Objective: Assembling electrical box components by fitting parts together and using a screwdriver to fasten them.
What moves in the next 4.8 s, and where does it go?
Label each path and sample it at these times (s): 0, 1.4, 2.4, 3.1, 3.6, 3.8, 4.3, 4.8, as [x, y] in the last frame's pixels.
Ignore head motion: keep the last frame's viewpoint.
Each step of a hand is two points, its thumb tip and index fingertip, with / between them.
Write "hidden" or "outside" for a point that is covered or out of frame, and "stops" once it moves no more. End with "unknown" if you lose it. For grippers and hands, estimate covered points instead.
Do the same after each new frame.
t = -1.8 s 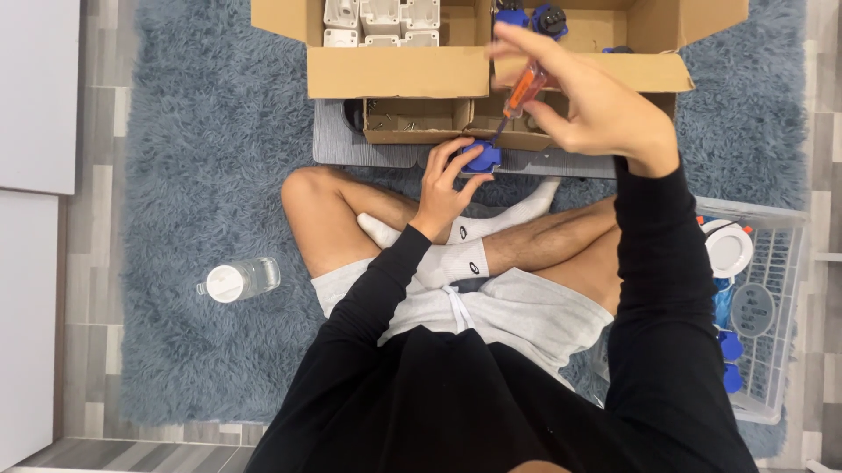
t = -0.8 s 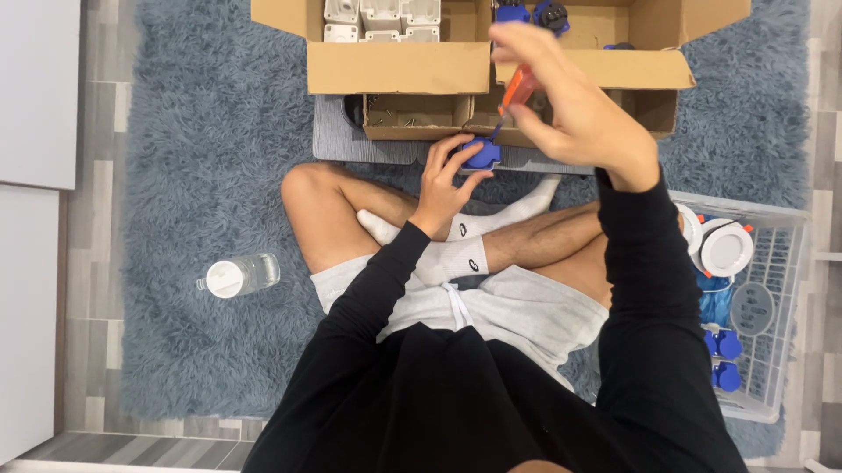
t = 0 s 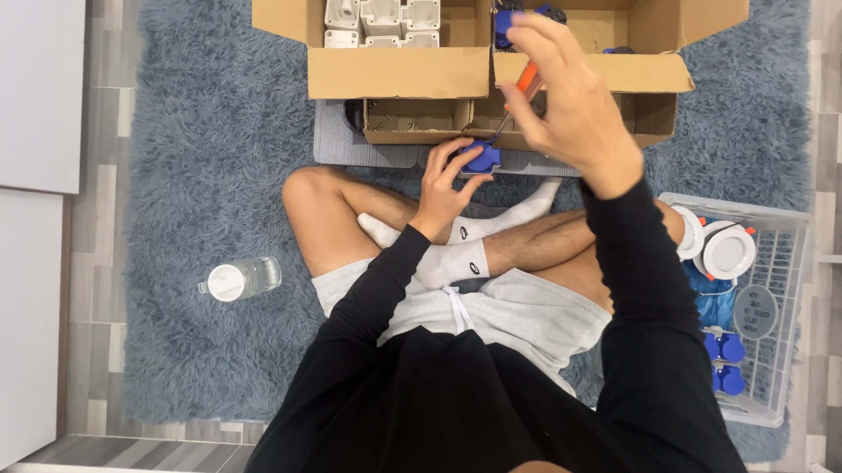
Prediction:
orange-handled screwdriver: [520, 92] [523, 99] [525, 103] [517, 111] [538, 104] [496, 106] [446, 125] [527, 167]
left hand: [489, 177]/[480, 150] [491, 179]/[481, 152] [490, 181]/[481, 155] [491, 183]/[482, 157] [492, 185]/[482, 160] [493, 186]/[483, 160] [487, 188]/[480, 168] [447, 190]/[447, 180]
right hand: [508, 86]/[513, 32] [504, 98]/[514, 42] [501, 95]/[534, 39] [490, 112]/[521, 47] [547, 93]/[581, 46] [510, 115]/[544, 89] [455, 139]/[474, 123] [563, 185]/[599, 177]

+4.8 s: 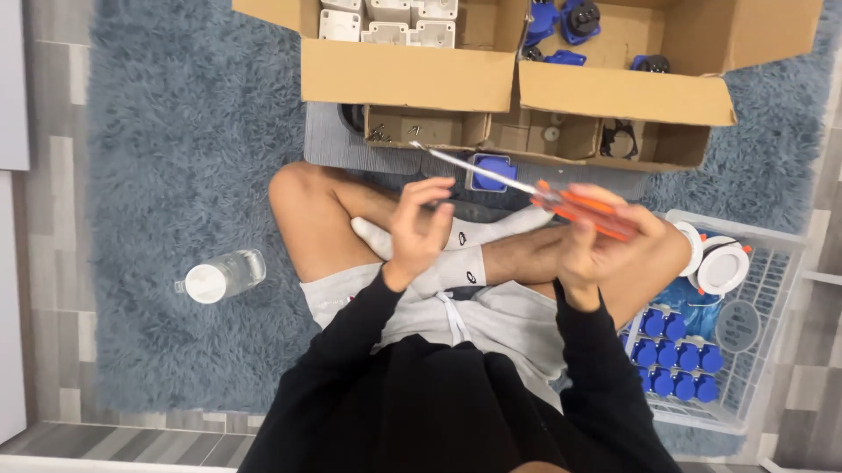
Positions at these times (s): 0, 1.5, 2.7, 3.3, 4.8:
orange-handled screwdriver: [542, 194] [573, 273] [583, 178] [575, 173] hidden
small metal screw: [416, 145] [459, 269] [520, 202] [523, 210] hidden
left hand: [450, 203]/[452, 192] [457, 278]/[463, 271] [511, 176]/[509, 148] [512, 166]/[510, 146] [511, 163]/[508, 144]
right hand: [580, 221]/[618, 214] [614, 287]/[654, 261] [626, 170]/[655, 168] [589, 167]/[601, 158] unknown

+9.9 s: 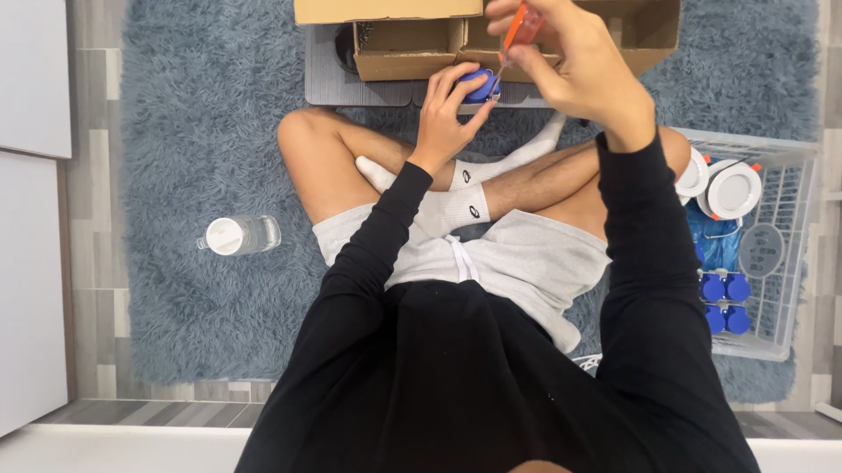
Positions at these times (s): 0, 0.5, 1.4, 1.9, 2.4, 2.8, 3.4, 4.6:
orange-handled screwdriver: [512, 45] [519, 39] [460, 42] [477, 47] [549, 51] [554, 83] [548, 95] [496, 111]
small metal screw: hidden hidden [381, 46] [391, 40] [434, 26] [436, 58] [431, 77] hidden
left hand: [490, 102]/[485, 79] [491, 110]/[482, 84] [493, 139]/[485, 112] [494, 130]/[483, 106] [444, 88]/[438, 66] [431, 75]/[431, 47] [429, 77]/[427, 71] [480, 123]/[493, 86]
right hand: [512, 50]/[498, 8] [503, 61]/outside [486, 45]/[503, 12] [507, 56]/[525, 25] [599, 60]/[633, 41] [612, 89]/[644, 72] [607, 104]/[637, 87] [472, 137]/[498, 89]

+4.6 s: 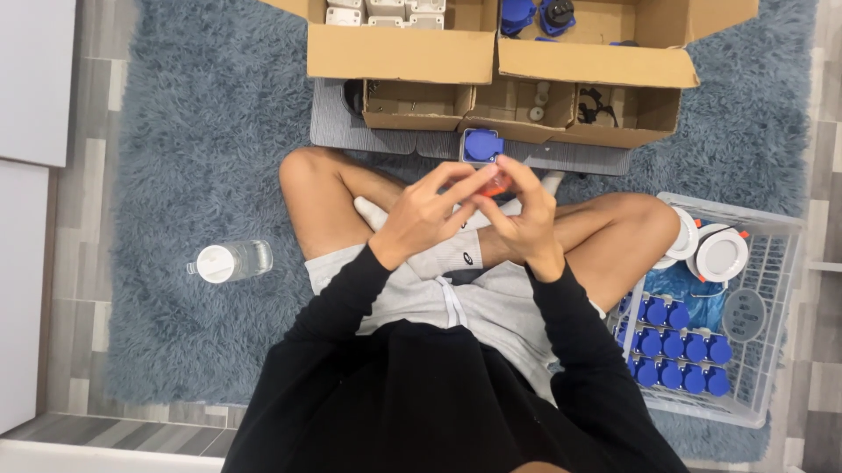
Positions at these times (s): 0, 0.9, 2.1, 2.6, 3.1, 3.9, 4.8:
orange-handled screwdriver: [495, 183] [428, 133] [458, 126] [463, 129] [471, 130] [472, 137] [474, 137]
left hand: [479, 195]/[494, 169] [439, 145]/[403, 105] [472, 136]/[474, 99] [479, 137]/[484, 101] [482, 139]/[490, 104] [492, 150]/[492, 108] [487, 151]/[497, 110]
right hand: [470, 197]/[499, 159] [472, 177]/[484, 160] stops

